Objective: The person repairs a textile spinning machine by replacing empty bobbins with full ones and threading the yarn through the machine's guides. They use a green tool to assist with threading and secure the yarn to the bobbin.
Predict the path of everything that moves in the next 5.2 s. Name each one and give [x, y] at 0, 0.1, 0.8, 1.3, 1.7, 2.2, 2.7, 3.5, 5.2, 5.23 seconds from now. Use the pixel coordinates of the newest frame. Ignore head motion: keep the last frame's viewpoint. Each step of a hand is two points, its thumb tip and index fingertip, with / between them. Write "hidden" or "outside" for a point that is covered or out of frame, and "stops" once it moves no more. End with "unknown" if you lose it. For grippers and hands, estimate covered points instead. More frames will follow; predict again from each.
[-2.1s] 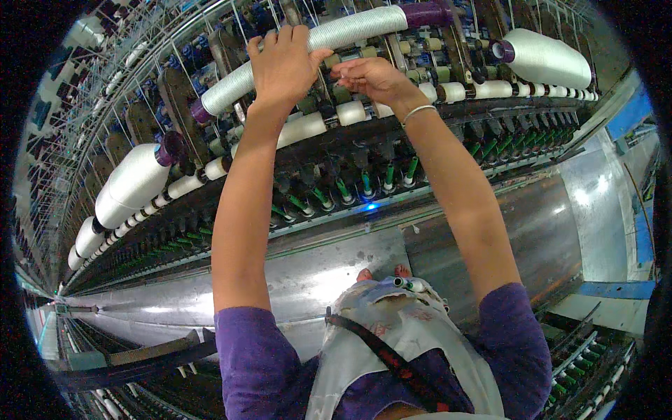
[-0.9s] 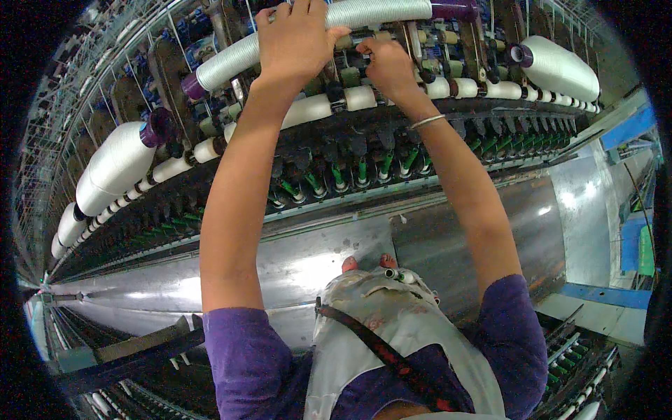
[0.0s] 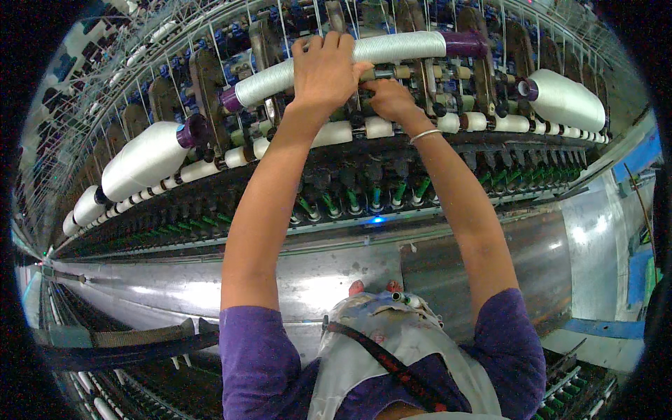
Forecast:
nearly empty purple bobbin with thin white winding: [357, 50] [357, 52] [348, 97] stops
left hand: [365, 65]/[347, 43] [367, 64]/[347, 42] [365, 134]/[359, 92] [134, 235]/[128, 222] [113, 212]/[108, 199] [114, 80]/[108, 66] [116, 100]/[111, 86] [101, 100]/[103, 87] [197, 277]/[207, 266] [206, 274]/[214, 269]
right hand: [375, 101]/[367, 93] [372, 100]/[369, 94] [365, 169]/[362, 162] [126, 207]/[124, 204] [84, 85]/[89, 75] [98, 58]/[110, 52] [76, 55]/[99, 38] [121, 51]/[132, 47] [193, 306]/[207, 273] [202, 311]/[219, 282]

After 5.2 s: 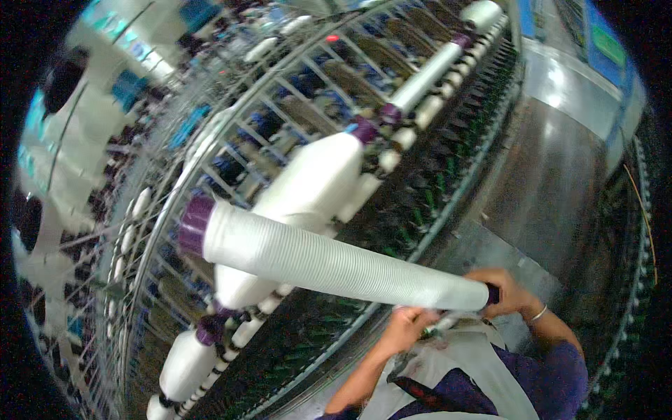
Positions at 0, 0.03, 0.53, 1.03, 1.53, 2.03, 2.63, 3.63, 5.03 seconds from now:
nearly empty purple bobbin with thin white winding: [336, 267] [348, 264] [413, 66] [396, 77] [401, 75] stops
full white roving bobbin: [299, 194] [299, 194] [299, 194] [299, 194] [289, 239] [214, 314] [103, 274] [58, 150] [54, 138]
left hand: [428, 316]/[427, 296] [432, 306]/[433, 296] [444, 328]/[442, 337] [412, 276]/[389, 272] [295, 264]/[287, 231] [135, 305]/[105, 276] [110, 275]/[81, 257] [240, 369]/[216, 345] unknown
right hand: [468, 321]/[451, 277] [477, 318]/[466, 275] [497, 92]/[493, 70] [442, 43]/[427, 31] [394, 170]/[359, 144] [358, 335]/[343, 295] [226, 307]/[215, 280] [75, 182]/[77, 163] [89, 181]/[96, 144]

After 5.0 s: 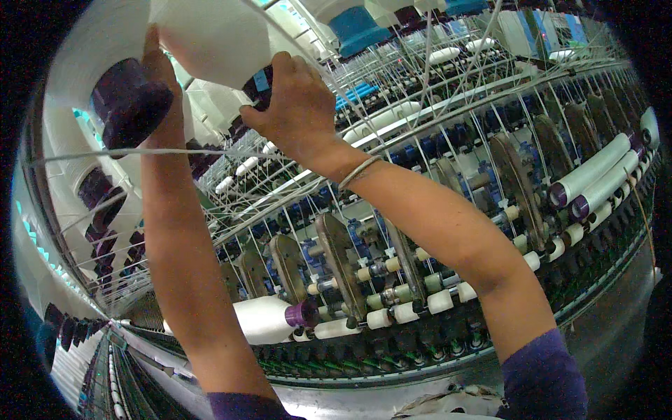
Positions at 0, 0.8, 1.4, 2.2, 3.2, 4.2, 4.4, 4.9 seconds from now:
full white roving bobbin: [213, 37] [181, 49] [221, 85] hidden hidden hidden hidden hidden
white roving strand: hidden hidden hidden [362, 241] [378, 244] [355, 226] [406, 261] [427, 241]
left hand: [152, 48]/[154, 42] [252, 29]/[242, 29] [332, 160]/[335, 153] [353, 241]/[359, 236] [365, 241]/[367, 239] [341, 231]/[346, 228] [365, 236]/[369, 233] [372, 233]/[375, 232]
right hand: [250, 104]/[277, 69] [217, 115]/[254, 86] [225, 97]/[235, 105] [361, 222]/[339, 200] [388, 242]/[387, 235] [371, 239]/[376, 238] [410, 279]/[418, 268] [460, 231]/[455, 245]

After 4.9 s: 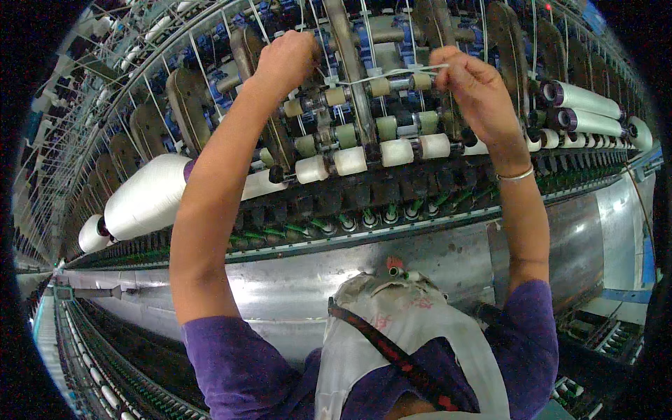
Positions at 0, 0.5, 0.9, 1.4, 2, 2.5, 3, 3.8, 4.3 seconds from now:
nearly empty purple bobbin with thin white winding: [594, 125] [594, 125] [594, 125] [594, 125] [594, 125] [594, 125] [594, 125] [563, 71] [513, 91]
nearly empty purple bobbin with thin white winding: [587, 102] [587, 102] [587, 102] [587, 102] [587, 102] [587, 102] [587, 102] [593, 66] [537, 72]
white roving strand: [391, 72] [399, 64] [413, 61] hidden hidden [420, 288] hidden hidden hidden
left hand: [307, 60]/[311, 59] [312, 67]/[316, 65] [320, 73]/[320, 71] [339, 63]/[337, 60] [400, 270]/[411, 252] [417, 289]/[422, 289] [528, 281]/[537, 270] [549, 60]/[592, 52] [533, 106]/[531, 55]
right hand: [456, 66]/[441, 82] [466, 45]/[455, 59] [442, 36]/[428, 45] [397, 134]/[394, 134] [397, 282]/[395, 268] [424, 286]/[423, 279] [544, 276]/[543, 273] [537, 241]/[536, 236] [542, 226]/[539, 222]

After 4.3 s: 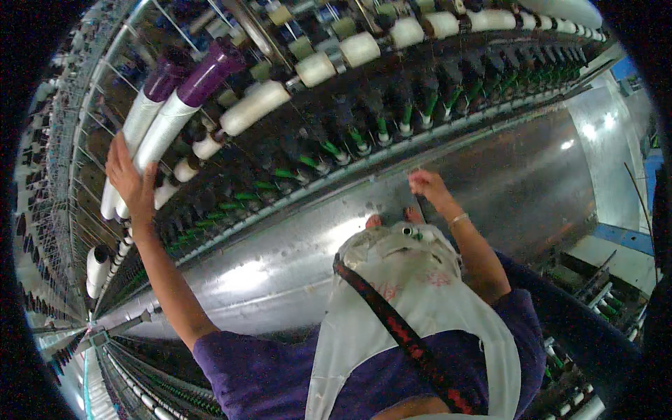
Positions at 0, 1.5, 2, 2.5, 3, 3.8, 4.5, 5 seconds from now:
nearly empty purple bobbin with thin white winding: [163, 131] [165, 152] stops
nearly empty purple bobbin with thin white winding: [136, 124] [137, 143] stops
green tube with white yarn: [356, 134] [325, 178] [335, 184] [329, 192] [315, 202] [326, 210] [366, 218] [340, 246]
left hand: [151, 156]/[118, 130] [305, 190]/[282, 177] [313, 188]/[303, 186] [302, 182]/[300, 182] [250, 193]/[274, 215] [286, 214]/[281, 211] [371, 206]/[377, 210] [345, 255]/[346, 252]
right hand: [411, 185]/[409, 181] [375, 170]/[366, 156] [385, 180]/[378, 160] [368, 181]/[358, 192] [348, 210]/[338, 192] [351, 161]/[350, 165] [383, 158]/[385, 156] [565, 100]/[566, 97]

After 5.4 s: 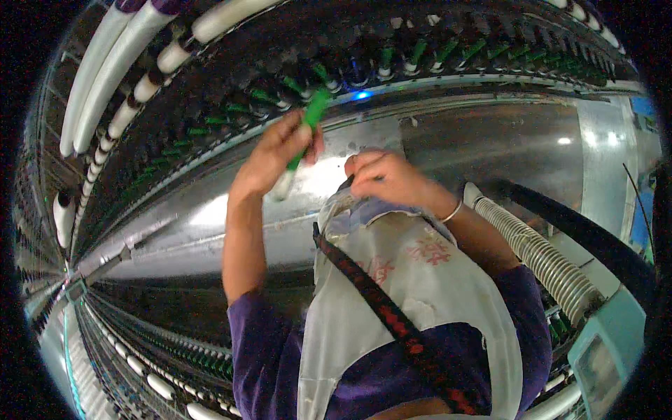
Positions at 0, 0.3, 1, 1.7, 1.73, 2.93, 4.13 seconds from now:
green tube with white yarn: [300, 144] [281, 134] [289, 165] [273, 181] [274, 183] [295, 181] [313, 174]
left hand: [307, 128]/[315, 133] [241, 123]/[257, 117] [251, 167]/[275, 151] [256, 185]/[246, 182] [263, 189]/[249, 188] [284, 162]/[294, 159] [300, 221]/[298, 202]
right hand: [357, 194]/[351, 186] [373, 214]/[358, 194] [319, 169]/[318, 158] [348, 136]/[339, 131] [330, 151]/[323, 140] [348, 168]/[350, 164] [361, 82]/[363, 82]

